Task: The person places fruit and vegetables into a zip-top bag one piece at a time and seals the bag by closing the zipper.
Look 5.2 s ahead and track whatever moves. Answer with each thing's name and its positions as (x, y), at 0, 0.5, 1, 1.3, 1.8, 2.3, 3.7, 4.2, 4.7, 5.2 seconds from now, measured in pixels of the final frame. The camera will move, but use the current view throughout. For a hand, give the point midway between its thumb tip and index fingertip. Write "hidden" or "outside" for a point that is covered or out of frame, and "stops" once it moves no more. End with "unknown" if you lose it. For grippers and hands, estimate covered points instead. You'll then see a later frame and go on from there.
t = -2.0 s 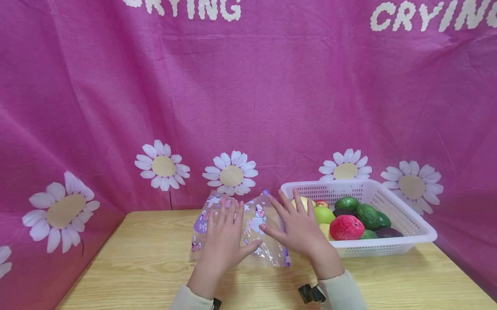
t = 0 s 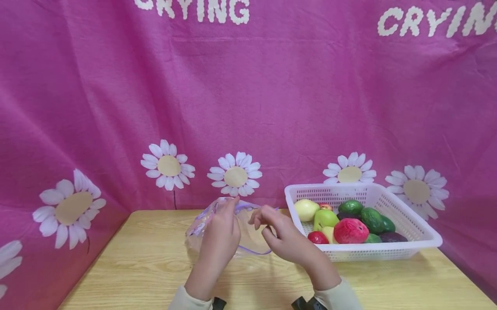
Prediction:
clear zip-top bag with purple zipper: (233, 228) (260, 235) (239, 208) (241, 211) (242, 206) (248, 214) (245, 204) (243, 211) (243, 216) (245, 221)
large pinkish-red fruit: (351, 231) (351, 231) (351, 231) (351, 231) (351, 231) (351, 231) (324, 195) (276, 204) (258, 225) hidden
left hand: (242, 205) (251, 224) (228, 202) (234, 207) (227, 200) (241, 209) (241, 201) (248, 204) stops
right hand: (262, 227) (256, 245) (260, 209) (265, 209) (266, 206) (273, 207) (322, 192) (277, 202) (278, 206) (288, 203)

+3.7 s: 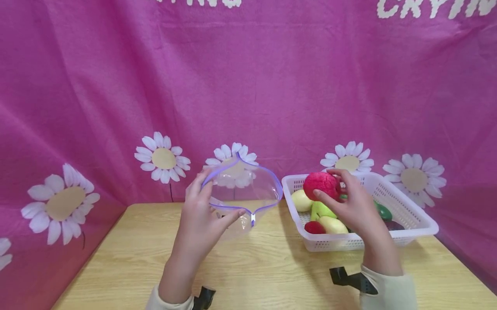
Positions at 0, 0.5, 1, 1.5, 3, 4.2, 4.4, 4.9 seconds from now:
clear zip-top bag with purple zipper: (241, 196) (238, 204) (239, 208) (241, 213) (240, 213) (232, 212) stops
large pinkish-red fruit: (321, 186) (272, 195) (254, 217) hidden hidden hidden hidden hidden
small dark red fruit: (315, 227) hidden hidden hidden (311, 223) (264, 198) (264, 198) (222, 217)
right hand: (319, 183) (273, 194) (275, 197) (285, 194) (307, 218) (266, 198) (266, 197) (270, 199)

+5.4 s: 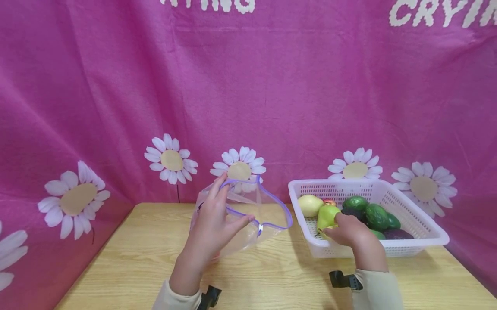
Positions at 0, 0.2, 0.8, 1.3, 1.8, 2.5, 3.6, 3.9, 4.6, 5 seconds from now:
pale yellow pear: (329, 232) (328, 232) (324, 230) (324, 229) (324, 228) (328, 221) (315, 194) (306, 193) (295, 195) (292, 197)
right hand: (327, 223) (327, 226) (321, 226) (320, 224) (320, 223) (323, 210) (311, 187) (304, 187) (299, 188) (294, 191)

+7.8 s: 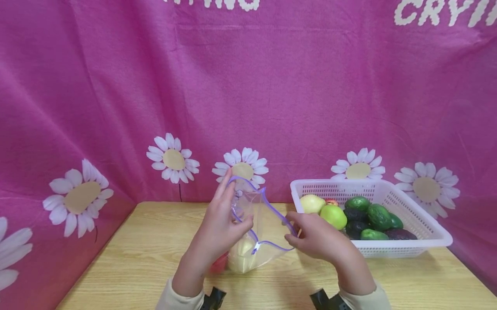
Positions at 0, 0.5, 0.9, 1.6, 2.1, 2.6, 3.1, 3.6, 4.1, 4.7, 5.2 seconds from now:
clear zip-top bag with purple zipper: (255, 228) (253, 223) (252, 222) (249, 229) (240, 227) (248, 224) (244, 223) (248, 223) (249, 222) (248, 224) (250, 231)
large pinkish-red fruit: (219, 263) (224, 260) (226, 261) (249, 275) (239, 269) (235, 264) stops
pale yellow pear: (242, 255) (251, 251) (250, 250) (260, 248) (248, 241) (239, 234) stops
green pear: (334, 216) (334, 216) (334, 216) (334, 216) (334, 216) (334, 216) (334, 216) (328, 219) (328, 226) (315, 179) (257, 185)
left hand: (249, 199) (250, 197) (248, 202) (226, 199) (220, 207) (244, 203) (233, 216) (243, 201) (245, 199) (245, 200) (250, 202)
right hand: (285, 230) (283, 211) (278, 205) (269, 194) (261, 203) (285, 189) (325, 195) (325, 215) (329, 225) (315, 183) (261, 187)

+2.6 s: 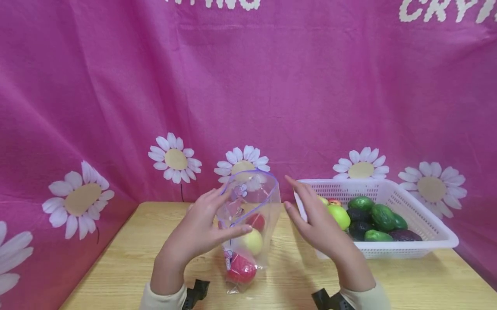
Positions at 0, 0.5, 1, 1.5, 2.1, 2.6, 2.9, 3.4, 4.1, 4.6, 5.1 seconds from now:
green pear: (338, 216) (338, 216) (331, 220) (331, 228) (317, 180) (259, 187) (262, 197) (269, 204) (256, 245) stops
left hand: (246, 204) (234, 218) (244, 202) (247, 200) (247, 202) (252, 204) (246, 197) (243, 195) (240, 192) stops
right hand: (287, 190) (328, 196) (328, 215) (332, 225) (317, 183) (263, 188) (266, 198) (272, 205) (268, 199) (274, 186) (305, 179)

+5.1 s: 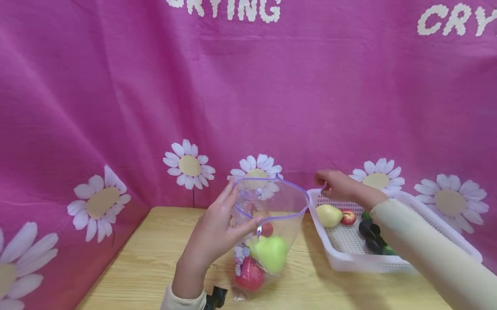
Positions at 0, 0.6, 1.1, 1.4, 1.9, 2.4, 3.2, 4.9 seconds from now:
pale yellow pear: (328, 215) (328, 214) (328, 219) (328, 220) (331, 210) (319, 171) (273, 200) (266, 229)
left hand: (254, 199) (255, 201) (255, 202) (258, 202) (258, 203) (259, 204) (263, 211) (248, 191)
right hand: (319, 189) (324, 212) (322, 221) (320, 222) (323, 211) (313, 176) (272, 203) unknown

